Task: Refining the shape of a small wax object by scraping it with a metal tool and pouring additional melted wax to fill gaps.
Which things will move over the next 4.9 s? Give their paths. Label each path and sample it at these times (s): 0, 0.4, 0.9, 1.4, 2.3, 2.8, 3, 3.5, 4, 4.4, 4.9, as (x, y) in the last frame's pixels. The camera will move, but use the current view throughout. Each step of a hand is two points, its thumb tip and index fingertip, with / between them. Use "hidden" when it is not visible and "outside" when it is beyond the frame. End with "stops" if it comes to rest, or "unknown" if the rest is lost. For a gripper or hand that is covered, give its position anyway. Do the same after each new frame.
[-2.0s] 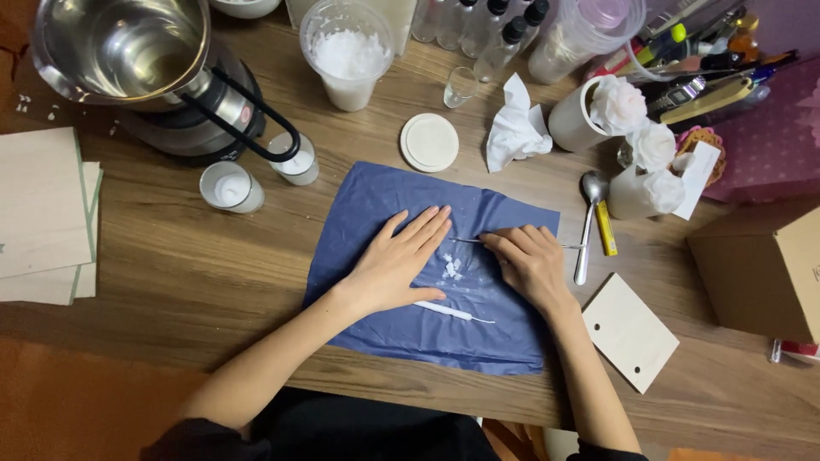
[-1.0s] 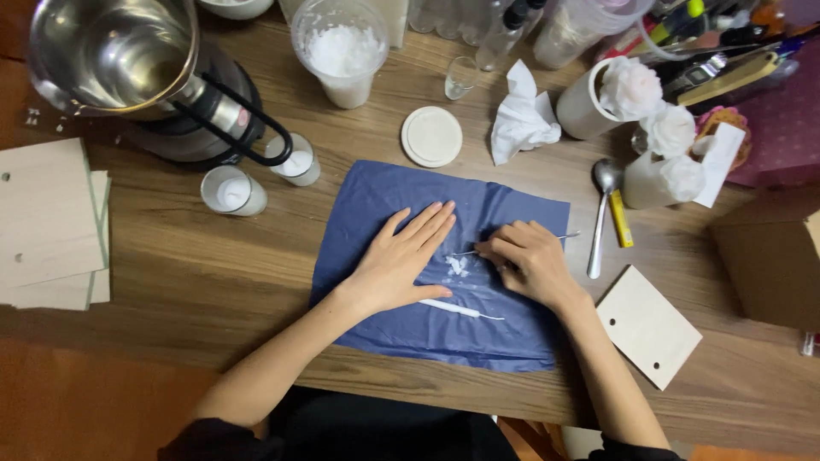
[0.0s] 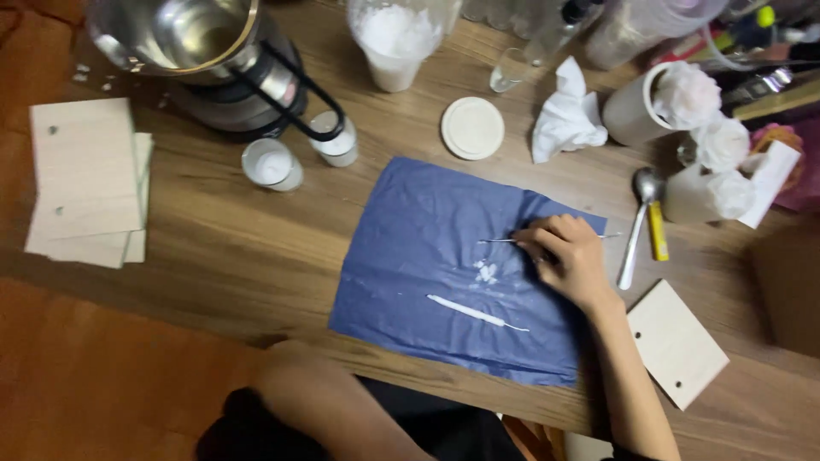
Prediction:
left hand: (503, 319)/(501, 324) (518, 262)/(511, 263) (517, 231)/(508, 231) (461, 236)/(484, 202) stops
right hand: (521, 239)/(517, 243) (517, 239)/(518, 243) (530, 237)/(524, 240) (534, 253)/(519, 251) (528, 246)/(518, 250) (534, 253)/(521, 250) (534, 242)/(523, 242) (534, 256)/(520, 254) (526, 249)/(519, 248) (519, 251)/(509, 253) (521, 254)/(510, 259)

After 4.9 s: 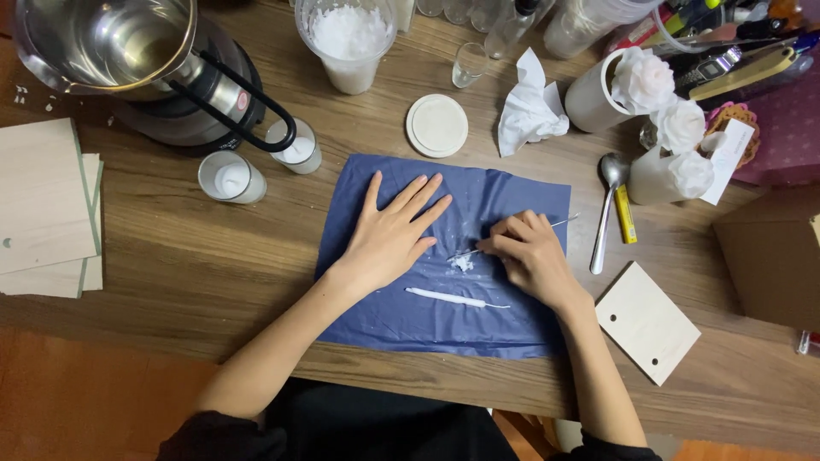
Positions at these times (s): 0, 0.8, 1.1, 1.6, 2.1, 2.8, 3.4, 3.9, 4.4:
thin metal scraping tool: (518, 237) (523, 239) (536, 271) (541, 290) (553, 313) (591, 304) (516, 307) stops
left hand: (433, 237)/(452, 198) (434, 237)/(451, 198) (448, 228)/(445, 225) (471, 250)/(472, 259) (432, 263)/(427, 279) outside (449, 251)/(472, 233) (425, 318)/(456, 234) (424, 318)/(455, 234)
right hand: (496, 245)/(486, 251) (506, 239)/(495, 242) (514, 269)/(504, 259) (529, 274)/(496, 262) (545, 296)/(508, 288) (575, 281)/(561, 277) (499, 304)/(484, 297) (504, 310)/(488, 294) (505, 300)/(485, 287)

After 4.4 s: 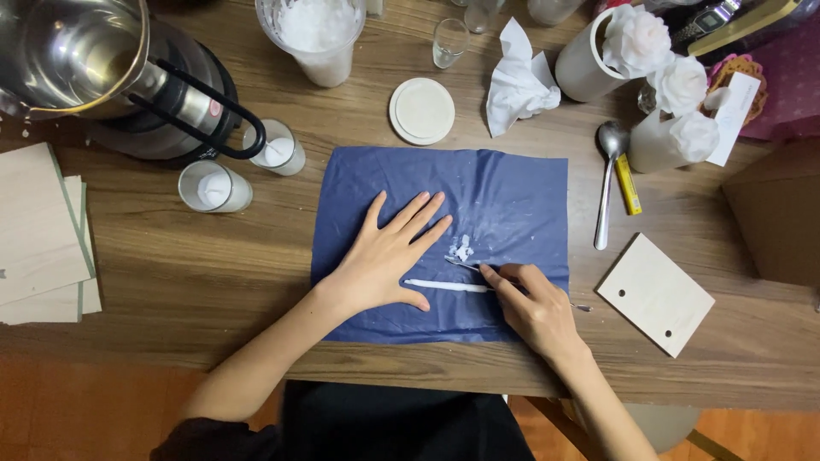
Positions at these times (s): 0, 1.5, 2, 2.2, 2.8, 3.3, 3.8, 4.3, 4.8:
thin metal scraping tool: (518, 283) (517, 273) (518, 269) (518, 286) (528, 273) (523, 264) (520, 260) (526, 272) (530, 296)
clump of white wax scraps: (461, 248) (462, 243) (463, 240) (464, 241) (464, 241) (464, 241) (468, 237) (491, 227) (491, 227)
left hand: (425, 309)/(449, 221) (425, 311)/(451, 217) (424, 310)/(451, 217) (424, 310)/(450, 219) (424, 311)/(451, 218) (424, 312)/(450, 220) (423, 313)/(452, 219) (423, 312)/(451, 219) (454, 282)/(440, 268)
right hand: (507, 284)/(485, 272) (503, 270)/(485, 261) (504, 271)/(488, 256) (499, 285)/(482, 274) (512, 273)/(493, 261) (507, 262)/(489, 255) (510, 257)/(491, 249) (507, 271)/(490, 260) (516, 295)/(497, 286)

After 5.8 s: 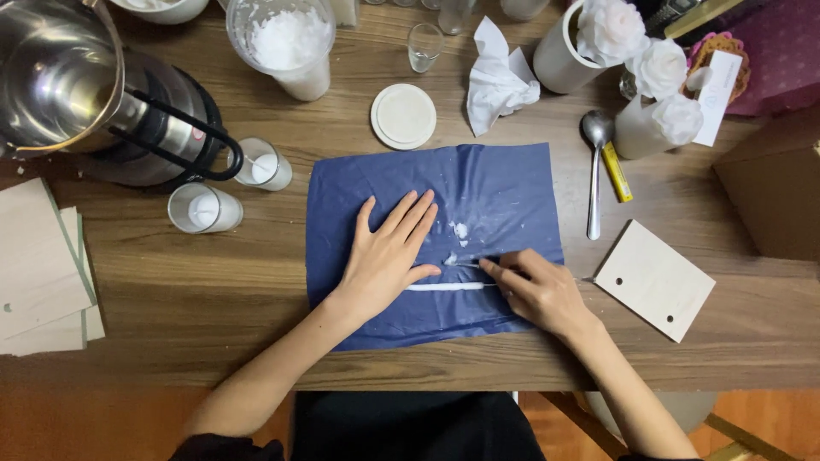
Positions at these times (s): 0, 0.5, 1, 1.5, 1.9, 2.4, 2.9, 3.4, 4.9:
thin metal scraping tool: (521, 271) (518, 257) (515, 256) (516, 262) (522, 256) (512, 257) (504, 248) (505, 256) (536, 259)
left hand: (439, 270)/(435, 209) (439, 270)/(433, 209) (438, 271)/(434, 208) (437, 272)/(434, 209) (438, 270)/(432, 208) (422, 282)/(431, 209) (400, 285)/(418, 209) stops
right hand: (507, 277)/(487, 266) (505, 262)/(486, 251) (499, 259)/(481, 251) (501, 266)/(483, 255) (503, 255)/(488, 249) (489, 257)/(478, 254) (493, 254)/(475, 236) (501, 260)/(481, 240) (521, 264)/(505, 250)

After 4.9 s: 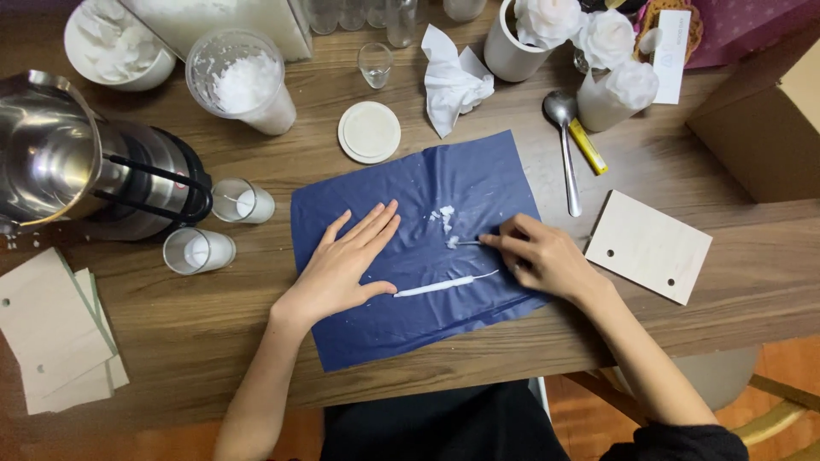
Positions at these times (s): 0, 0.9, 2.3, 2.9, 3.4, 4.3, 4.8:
thin metal scraping tool: (521, 246) (484, 232) (497, 223) (515, 192) stops
clump of white wax scraps: (443, 215) (443, 215) (443, 215) (443, 215) (445, 217) (451, 210) (265, 184)
left hand: (393, 293)/(401, 218) (429, 247)/(433, 232) outside (420, 243)/(429, 217) (447, 228)/(452, 208) (456, 209)/(452, 212) (7, 202)/outside
right hand: (508, 253)/(491, 242) (473, 243)/(453, 237) (494, 235)/(462, 223) (501, 192)/(490, 182) stops

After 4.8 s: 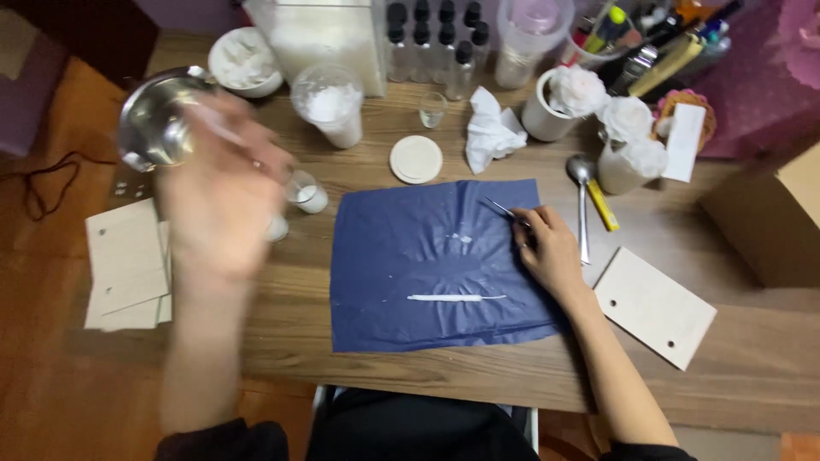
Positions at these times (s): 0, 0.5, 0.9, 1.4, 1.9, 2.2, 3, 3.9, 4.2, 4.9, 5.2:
thin metal scraping tool: (532, 228) (534, 229) (533, 229) (532, 229) (537, 231) (536, 232) (537, 232) (524, 228) (523, 222) (396, 82) (392, 128)
clump of white wax scraps: (331, 175) (158, 108) hidden hidden hidden hidden hidden hidden hidden hidden hidden
left hand: (199, 123)/(200, 99) (148, 98)/(151, 107) (159, 102)/(151, 110) (429, 199)/(382, 195) (477, 241)/(464, 210) (464, 239)/(447, 223) (455, 230)/(451, 235) (130, 87)/(127, 97) (110, 86)/(142, 104) (190, 230)/(206, 226) (179, 260)/(199, 267)
right hand: (519, 228)/(513, 212) (521, 229)/(515, 212) (519, 229)/(514, 213) (517, 229)/(514, 213) (515, 230)/(514, 218) (514, 229)/(513, 218) (515, 227)/(513, 218) (516, 230)/(512, 215) (512, 228)/(509, 217) (387, 83)/(398, 83) (395, 109)/(408, 111)

